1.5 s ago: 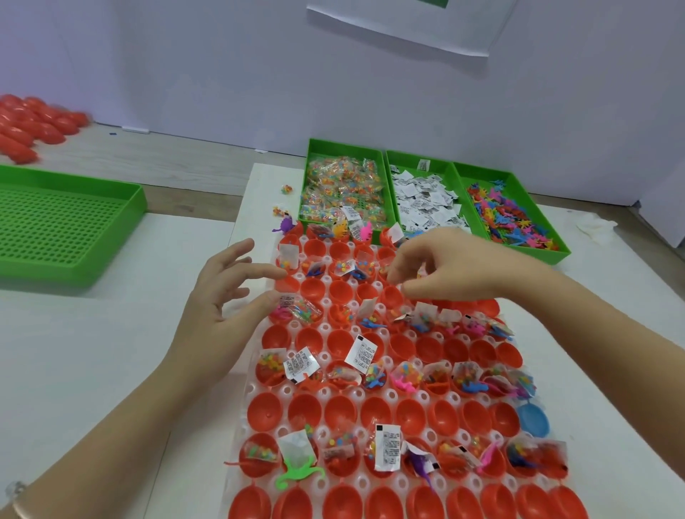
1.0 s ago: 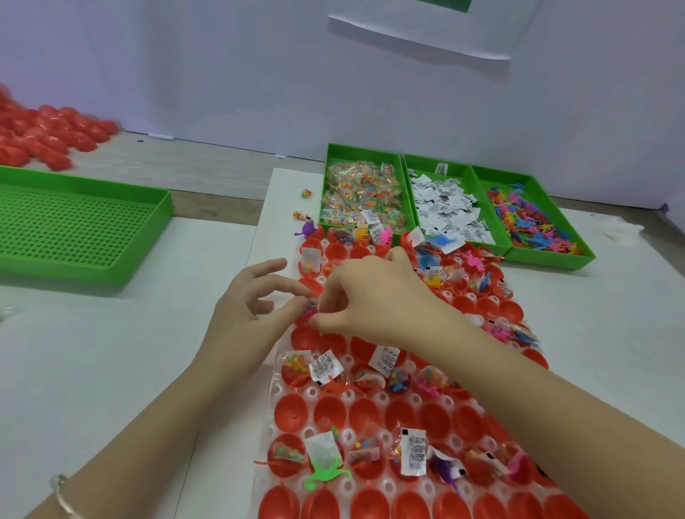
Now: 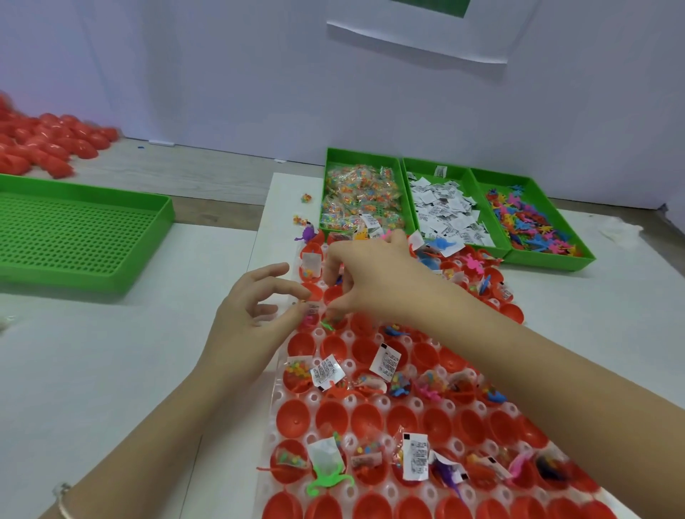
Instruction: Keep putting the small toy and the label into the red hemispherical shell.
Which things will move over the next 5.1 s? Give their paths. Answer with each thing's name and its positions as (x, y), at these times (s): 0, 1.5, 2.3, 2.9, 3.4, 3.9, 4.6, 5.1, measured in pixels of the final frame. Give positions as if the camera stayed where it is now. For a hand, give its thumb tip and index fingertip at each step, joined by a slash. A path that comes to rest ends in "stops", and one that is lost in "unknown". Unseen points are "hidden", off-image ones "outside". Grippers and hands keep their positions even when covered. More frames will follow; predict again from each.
white printed paper label: hidden (468, 215) (369, 308) (334, 269) (353, 285) (335, 310) (331, 309) (331, 315)
left hand: (311, 304)/(314, 295) (292, 295)/(302, 280) (313, 304)/(314, 290) (339, 278)/(338, 296) (322, 301)/(313, 296) (315, 327)/(319, 319) (327, 324)/(331, 318) (324, 324)/(330, 316)
right hand: (321, 301)/(328, 279) (471, 217)/(465, 215) (356, 295)/(350, 275) (330, 276)/(335, 246) (350, 283)/(357, 278) (326, 309)/(332, 307) (327, 312)/(330, 309) (327, 315)/(330, 314)

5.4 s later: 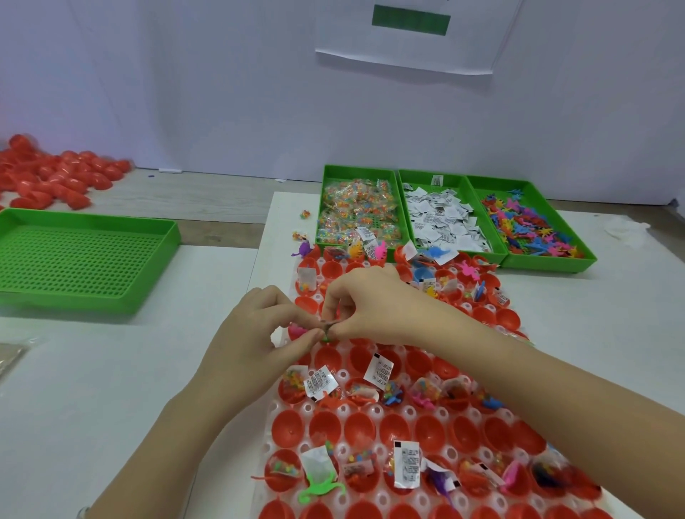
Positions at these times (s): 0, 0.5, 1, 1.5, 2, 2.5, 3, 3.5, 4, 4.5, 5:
white printed paper label: hidden hidden hidden hidden (472, 216) (499, 215) (387, 279) (359, 314) (362, 318) (362, 319) (358, 328)
left hand: (316, 335)/(320, 328) (315, 329)/(317, 324) (317, 329)/(318, 325) (318, 324)/(320, 317) (336, 310)/(347, 297) (333, 334)/(333, 334) (316, 335)/(338, 323) (348, 330)/(363, 316) (349, 334)/(352, 331) (347, 335)/(352, 334) (347, 340)/(350, 338)
right hand: (317, 328)/(321, 324) (367, 290)/(367, 289) (401, 255)/(399, 247) (449, 247)/(450, 234) (475, 218)/(470, 216) (503, 200)/(495, 196) (388, 270)/(377, 241) (360, 309)/(341, 283) (359, 315)/(328, 253) (360, 318)/(322, 249) (361, 322)/(321, 258)

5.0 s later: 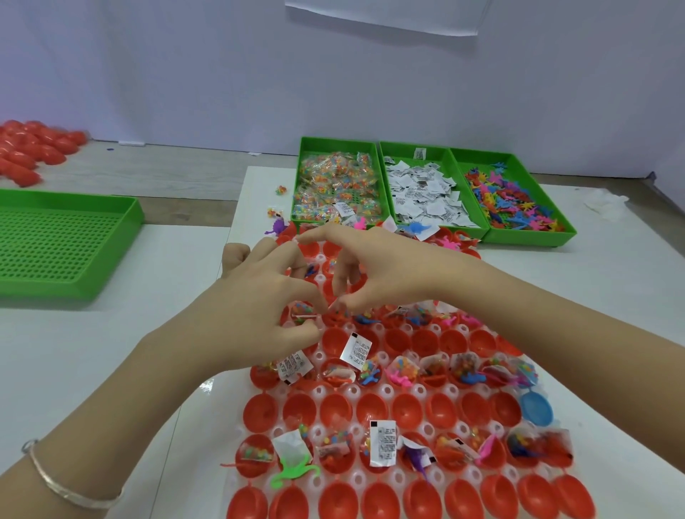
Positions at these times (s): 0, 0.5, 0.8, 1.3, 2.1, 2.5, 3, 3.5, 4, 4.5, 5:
white printed paper label: (293, 366) (293, 366) (293, 366) (293, 366) (293, 366) (293, 366) (303, 363) (302, 347) (316, 308) (298, 368) (299, 370)
left hand: (321, 321)/(326, 318) (322, 323)/(328, 319) (323, 314)/(328, 311) (341, 285)/(334, 297) (331, 273)/(340, 265) (292, 320)/(294, 309) (308, 383)/(301, 373) (305, 355)/(305, 354) (288, 362)/(288, 345) (259, 379)/(262, 379) (258, 379)/(266, 378)
right hand: (338, 302)/(294, 236) (333, 302)/(294, 247) (381, 225)/(358, 188) (407, 314)/(397, 307) (406, 284)/(398, 271) (417, 293)/(420, 297) (440, 279)/(431, 274) (379, 297)/(372, 289) (310, 313)/(303, 308) (297, 369)/(286, 373) (301, 366)/(284, 375)

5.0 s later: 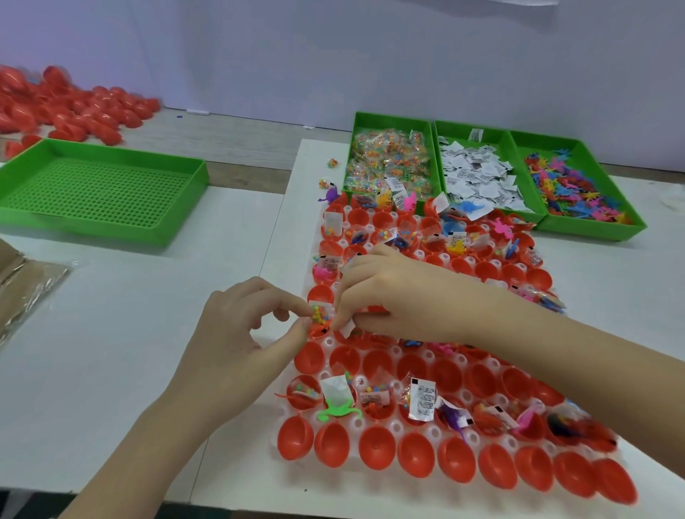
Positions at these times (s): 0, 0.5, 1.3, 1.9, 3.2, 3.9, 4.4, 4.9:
left hand: (314, 323)/(320, 324) (313, 338)/(318, 329) (317, 341)/(325, 320) (316, 341)/(325, 334) (344, 326)/(355, 327) (347, 326)/(353, 327) (338, 328)/(355, 317) (318, 311)/(339, 301)
right hand: (348, 321)/(332, 329) (349, 333)/(335, 336) (349, 315)/(369, 323) (358, 326)/(380, 322) (379, 298)/(362, 293) (344, 308)/(353, 307) (349, 313)/(354, 310) (382, 287)/(375, 277)

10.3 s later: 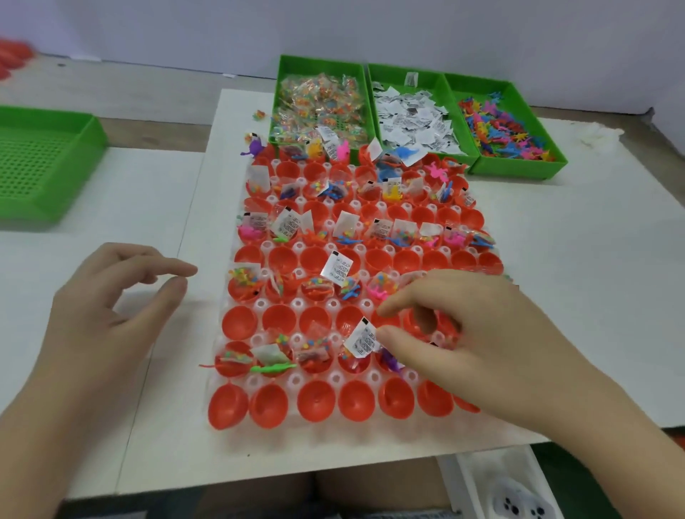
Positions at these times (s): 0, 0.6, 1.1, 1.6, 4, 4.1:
white printed paper label: (363, 338) (367, 323) (358, 362) (356, 363) hidden hidden
right hand: (380, 333)/(378, 325) (365, 324)/(379, 330) (365, 365)/(371, 365) (354, 370)/(350, 340) (365, 362)/(355, 362) (353, 362)/(353, 367)

